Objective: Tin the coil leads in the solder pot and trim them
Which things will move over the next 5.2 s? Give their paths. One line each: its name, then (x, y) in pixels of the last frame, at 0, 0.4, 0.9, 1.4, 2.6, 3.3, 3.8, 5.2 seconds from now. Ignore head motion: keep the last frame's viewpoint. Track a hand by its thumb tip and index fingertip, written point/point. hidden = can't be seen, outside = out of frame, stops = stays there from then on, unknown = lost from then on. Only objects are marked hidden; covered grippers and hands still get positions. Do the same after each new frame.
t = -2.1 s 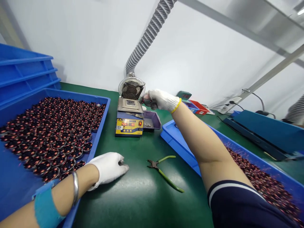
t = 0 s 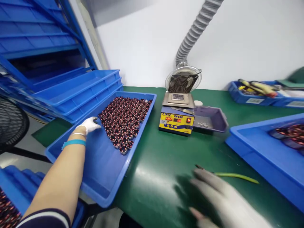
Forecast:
copper-wound coil with wire leads: hidden (100, 119) (99, 119) (111, 107) (171, 147) (173, 151) (175, 150) (177, 149)
left hand: (102, 120)/(100, 118) (104, 119)/(103, 117) (103, 119)/(101, 117) (121, 111)/(106, 95) (149, 108)/(147, 110) (173, 140)/(167, 138) (173, 140)/(165, 137) (159, 129)/(155, 130)
right hand: (183, 199)/(176, 178) (161, 181)/(153, 165) (162, 179)/(155, 163) (160, 167)/(158, 147) (167, 153)/(169, 138) (170, 155)/(172, 142) (172, 155)/(174, 142) (175, 153)/(176, 142)

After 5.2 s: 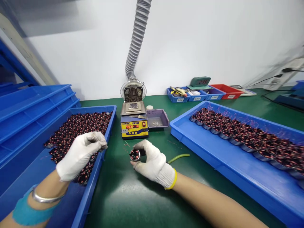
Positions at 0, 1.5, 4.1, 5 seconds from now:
copper-wound coil with wire leads: (135, 155) (127, 93) hidden hidden
left hand: (112, 143)/(110, 145) (132, 174)/(131, 174) (78, 154)/(78, 145) (80, 181)/(77, 184)
right hand: (134, 160)/(134, 149) (126, 95)/(133, 92) (171, 195)/(162, 174) (128, 219)/(119, 188)

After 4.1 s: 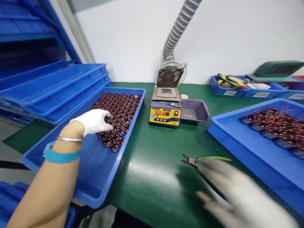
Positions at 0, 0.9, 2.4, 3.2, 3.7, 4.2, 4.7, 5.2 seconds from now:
copper-wound coil with wire leads: hidden hidden (135, 163) (176, 141) (176, 147) (174, 148) (184, 121) (168, 76)
left hand: (114, 126)/(112, 118) (115, 148)/(112, 149) (134, 166)/(135, 128) (179, 155)/(164, 124) (145, 116)/(145, 124) (149, 118)/(148, 123) (162, 128)/(164, 136) (174, 162)/(170, 157)
right hand: (201, 190)/(195, 168) (153, 191)/(147, 164) (152, 179)/(148, 144) (177, 148)/(173, 130) (172, 151)/(174, 138) (168, 150)/(174, 139) (176, 123)/(181, 112) (167, 76)/(172, 74)

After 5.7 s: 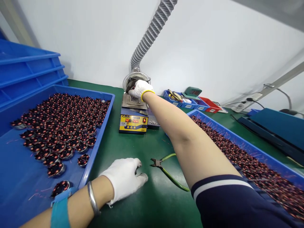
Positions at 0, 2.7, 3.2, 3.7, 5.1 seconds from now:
copper-wound coil with wire leads: (62, 189) (62, 189) (60, 189) (59, 189) (143, 170)
right hand: (131, 91)/(136, 86) (229, 169)/(235, 151) (145, 218)/(131, 217) (143, 224)/(129, 217) (142, 183)/(143, 163)

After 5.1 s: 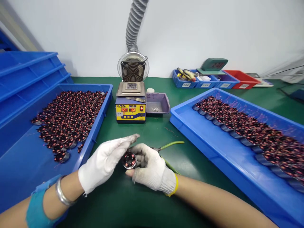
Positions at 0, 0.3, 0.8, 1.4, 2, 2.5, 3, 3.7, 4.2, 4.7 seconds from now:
copper-wound coil with wire leads: (129, 160) (134, 156) (134, 157) (135, 160) (140, 157) (140, 151) (132, 169) (136, 160) (137, 158) (135, 156)
left hand: (128, 144)/(136, 137) (94, 117)/(113, 124) (126, 143)/(121, 149) (127, 153)/(119, 160) (118, 131)/(117, 140) (132, 151)/(127, 134) (128, 141)/(119, 149) (107, 124)/(108, 129) (124, 153)/(124, 155) (129, 147)/(126, 148)
right hand: (126, 172)/(131, 152) (128, 168)/(133, 149) (130, 167)/(132, 150) (132, 164)/(129, 151) (131, 169)/(136, 148) (133, 162)/(138, 144) (126, 184)/(130, 159) (130, 170)/(134, 151) (130, 166)/(131, 147) (130, 165)/(133, 146)

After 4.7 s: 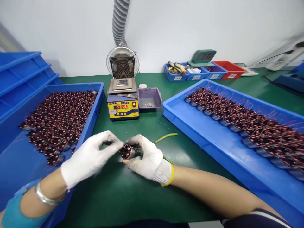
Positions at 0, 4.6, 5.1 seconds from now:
copper-wound coil with wire leads: (126, 151) (114, 61) (132, 101)
left hand: (121, 143)/(119, 144) (125, 159)/(121, 161) (125, 158)/(121, 161)
right hand: (124, 160)/(126, 142) (110, 60)/(115, 64) (127, 105)/(125, 96)

